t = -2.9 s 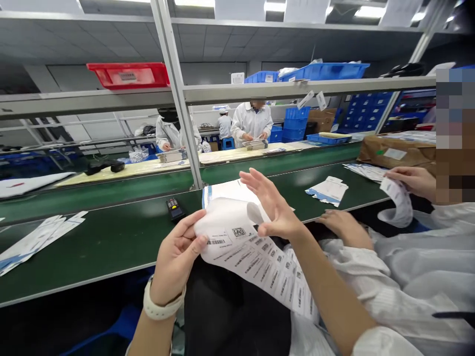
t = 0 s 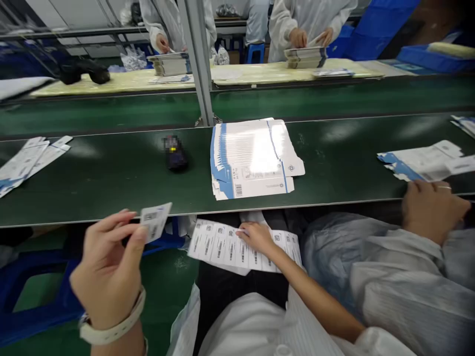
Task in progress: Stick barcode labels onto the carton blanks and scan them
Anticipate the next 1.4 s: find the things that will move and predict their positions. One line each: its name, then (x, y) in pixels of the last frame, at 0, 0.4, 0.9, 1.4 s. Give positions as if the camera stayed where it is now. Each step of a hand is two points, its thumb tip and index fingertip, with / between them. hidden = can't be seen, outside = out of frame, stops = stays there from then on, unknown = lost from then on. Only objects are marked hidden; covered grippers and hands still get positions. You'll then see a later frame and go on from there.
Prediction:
strip of barcode labels on backing paper: (243, 248) (241, 250) (248, 237) (248, 237)
white barcode label: (154, 222) (223, 196) (258, 195) (257, 190)
left hand: (153, 233)/(149, 222) (218, 196)/(219, 198) (250, 194)/(254, 191) (221, 199)/(223, 188)
right hand: (238, 230)/(240, 233) (238, 235)/(233, 228) (273, 194)/(271, 196) (276, 186)/(276, 188)

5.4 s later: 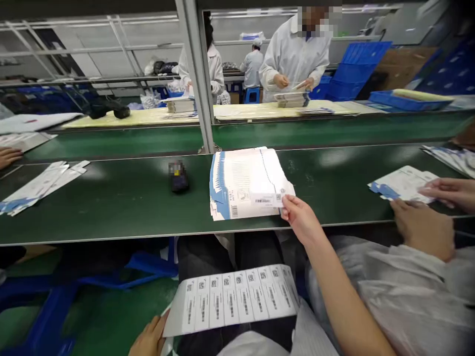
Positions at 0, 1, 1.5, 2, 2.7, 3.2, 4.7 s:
white barcode label: (267, 200) (246, 213) stops
right hand: (282, 198)/(284, 200) (261, 208)/(263, 210) (259, 208)/(261, 210) stops

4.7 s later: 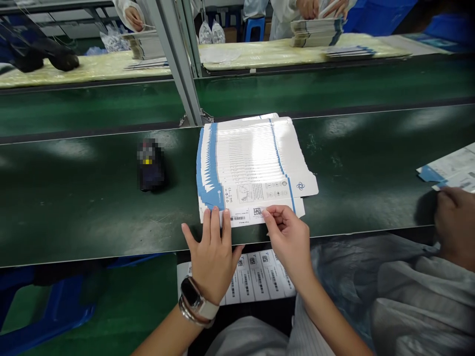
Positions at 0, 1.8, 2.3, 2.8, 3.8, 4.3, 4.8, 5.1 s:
strip of barcode labels on backing paper: (245, 277) (245, 277) (245, 277) (235, 282) (240, 274) (239, 270) (241, 265) (237, 279)
white barcode label: (246, 215) (323, 150) (330, 139) (332, 143) stops
white barcode label: hidden hidden hidden (196, 291) (203, 293) (207, 288) (206, 294) (205, 303)
white and blue flat carton blank: (256, 201) (336, 133) (336, 137) (340, 138) stops
right hand: (265, 212)/(264, 214) (431, 135)/(421, 128) (390, 134)/(397, 130) (245, 290)/(239, 269) (191, 273)/(194, 276) (189, 274)/(198, 276) (192, 261)/(193, 271) (227, 263)/(217, 268)

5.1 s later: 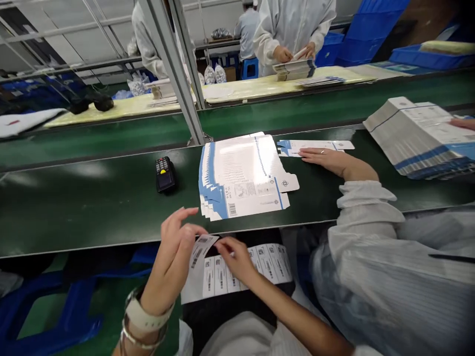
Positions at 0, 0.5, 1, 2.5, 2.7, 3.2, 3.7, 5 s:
white barcode label: (201, 250) (236, 219) (234, 219) (247, 210) (244, 209) (242, 209) stops
left hand: (192, 232)/(208, 235) (237, 213)/(240, 227) (198, 200)/(203, 196) (209, 215)/(209, 203) (216, 220)/(216, 203) (222, 230)/(222, 208) stops
right hand: (223, 246)/(215, 250) (242, 223)/(242, 227) (252, 214)/(253, 211) (263, 206)/(267, 205) (260, 207)/(262, 206) stops

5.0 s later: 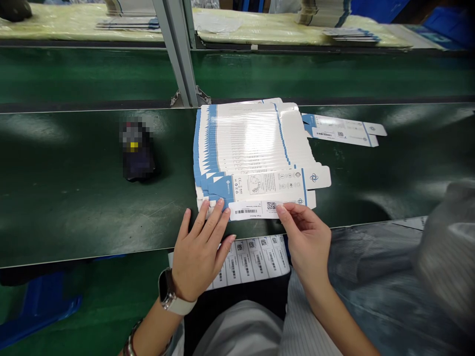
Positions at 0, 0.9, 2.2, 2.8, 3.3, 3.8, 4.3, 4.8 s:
white barcode label: (254, 210) (251, 207) (249, 199) (248, 196) (319, 135) (323, 136) (331, 136) (331, 136)
white and blue flat carton blank: (266, 193) (266, 193) (263, 189) (268, 185) (347, 122) (339, 133) (345, 132) (345, 132)
left hand: (230, 238)/(232, 210) (249, 243)/(239, 208) (247, 229)/(240, 200) (311, 235)/(308, 201) unknown
right hand: (280, 210)/(280, 208) (280, 208)/(277, 207) (306, 200)/(311, 190) (312, 199)/(312, 195) (433, 137)/(412, 139) (401, 135)/(415, 129) (215, 252)/(211, 244) (213, 249)/(210, 252)

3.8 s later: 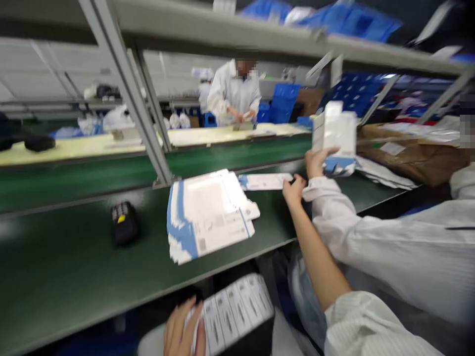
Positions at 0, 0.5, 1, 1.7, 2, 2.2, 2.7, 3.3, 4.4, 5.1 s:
strip of barcode labels on backing paper: (223, 316) (220, 326) (220, 326) (220, 334) (222, 341) (219, 331) (219, 322) stops
white barcode label: hidden (190, 342) (189, 341) (190, 342) (191, 345) (190, 341) (172, 309) (224, 261) (211, 241) (210, 242)
left hand: (196, 318)/(202, 296) (180, 337)/(172, 317) (184, 323)/(179, 316) (189, 327)/(192, 322) (189, 333)/(192, 326) (197, 349)/(204, 342) (161, 303)/(177, 301) (221, 256)/(225, 268) (192, 269)/(189, 245) (199, 272)/(195, 245)
right hand: (289, 179)/(295, 174) (196, 314)/(192, 307) (192, 307)/(189, 313) (178, 310)/(188, 319) (181, 328)/(193, 333) (178, 321)/(190, 323) (175, 324)/(172, 329) (225, 264)/(225, 268) (225, 237)/(230, 238) (223, 239)/(227, 242)

